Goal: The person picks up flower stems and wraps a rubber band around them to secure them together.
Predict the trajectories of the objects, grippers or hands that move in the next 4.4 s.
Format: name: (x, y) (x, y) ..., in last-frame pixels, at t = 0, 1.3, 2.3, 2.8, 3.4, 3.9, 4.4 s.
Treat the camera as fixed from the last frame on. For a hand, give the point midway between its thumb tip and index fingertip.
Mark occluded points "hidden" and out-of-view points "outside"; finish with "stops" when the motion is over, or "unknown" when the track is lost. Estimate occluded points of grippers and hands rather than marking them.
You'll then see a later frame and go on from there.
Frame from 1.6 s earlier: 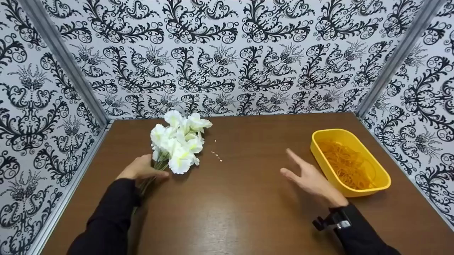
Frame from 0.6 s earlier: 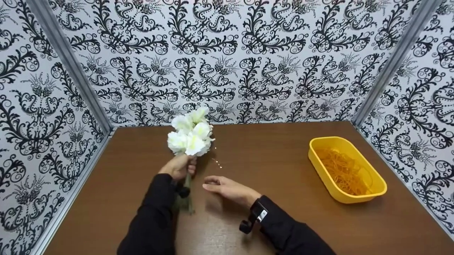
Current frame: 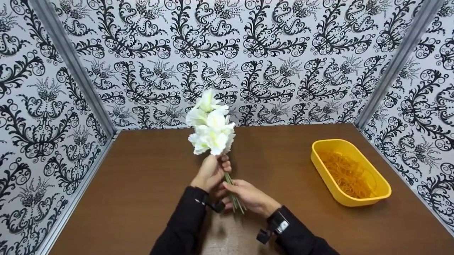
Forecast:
bunch of white flowers: (215, 140) (217, 149) (192, 144) stops
left hand: (225, 153) (233, 165) (212, 156) stops
right hand: (222, 188) (246, 202) (327, 168) (339, 180) (345, 182) (348, 156) (324, 160)

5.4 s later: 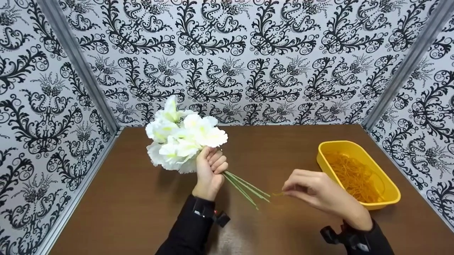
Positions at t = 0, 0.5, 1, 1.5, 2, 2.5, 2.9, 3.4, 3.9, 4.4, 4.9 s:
bunch of white flowers: (193, 144) (193, 145) (202, 147) (205, 147) (211, 148) (215, 149) (188, 153) (187, 151) (212, 141) (198, 147) (173, 151)
orange rubber band: (278, 195) (280, 201) (267, 203) (264, 191) (257, 199) (261, 187) (246, 191) (244, 200) (263, 190) (252, 193) (236, 189)
left hand: (213, 156) (214, 156) (223, 160) (226, 161) (231, 163) (234, 164) (213, 158) (211, 159) (231, 163) (219, 161) (199, 157)
right hand: (286, 195) (281, 200) (271, 197) (269, 188) (262, 193) (265, 181) (243, 212) (249, 225) (283, 175) (257, 191) (250, 217)

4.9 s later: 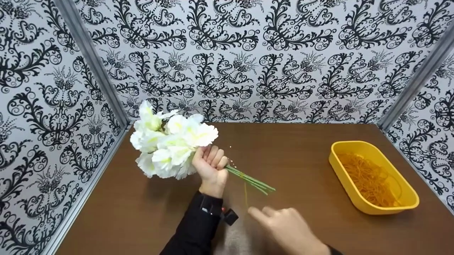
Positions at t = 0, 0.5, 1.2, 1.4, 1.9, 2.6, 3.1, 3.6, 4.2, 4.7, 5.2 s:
bunch of white flowers: (182, 147) (206, 135) (208, 144) (200, 146) (184, 143) (197, 137) (190, 142) (186, 144) (187, 144) (171, 147) (171, 137)
orange rubber band: (245, 188) (260, 193) (265, 196) (260, 194) (248, 190) (259, 191) (254, 187) (250, 184) (253, 186) (243, 184) (245, 183)
left hand: (208, 154) (226, 156) (232, 163) (225, 161) (213, 157) (224, 159) (217, 156) (212, 155) (213, 156) (201, 156) (203, 155)
right hand: (259, 217) (283, 191) (265, 189) (251, 208) (246, 223) (275, 195) (270, 195) (272, 196) (266, 199) (250, 214) (270, 205)

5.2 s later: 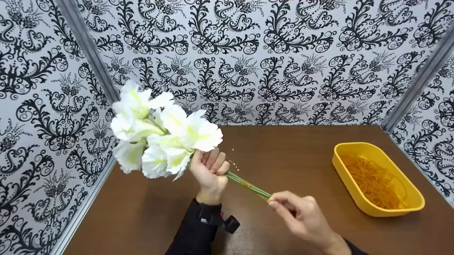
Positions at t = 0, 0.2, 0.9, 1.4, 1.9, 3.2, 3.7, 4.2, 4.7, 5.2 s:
bunch of white flowers: (174, 140) (172, 139) (181, 141) (194, 140) (205, 147) (213, 147) (215, 147) (221, 146) stops
orange rubber band: (247, 185) (245, 183) (246, 180) (253, 185) (263, 193) (267, 199) (268, 201) (268, 205) stops
left hand: (206, 157) (204, 156) (205, 153) (216, 155) (230, 161) (236, 165) (239, 166) (243, 166) stops
right hand: (272, 207) (279, 203) (284, 195) (285, 195) (279, 196) (273, 206) (271, 208) (269, 212) (270, 215) (271, 215)

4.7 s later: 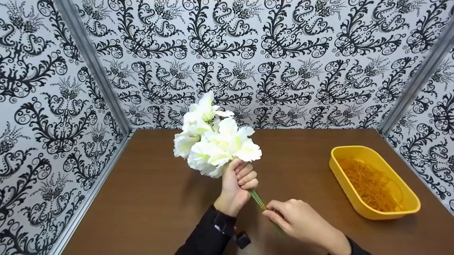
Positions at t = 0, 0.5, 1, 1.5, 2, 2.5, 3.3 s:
bunch of white flowers: (221, 148) (221, 148) (226, 142) (250, 132) (265, 144) (258, 163) (260, 166)
orange rubber band: (263, 208) (263, 208) (267, 202) (267, 193) (262, 202) (264, 212) (264, 215)
left hand: (242, 168) (242, 167) (250, 160) (265, 164) (266, 182) (262, 193) (264, 194)
right hand: (268, 217) (269, 218) (271, 213) (269, 205) (264, 213) (268, 219) (269, 223)

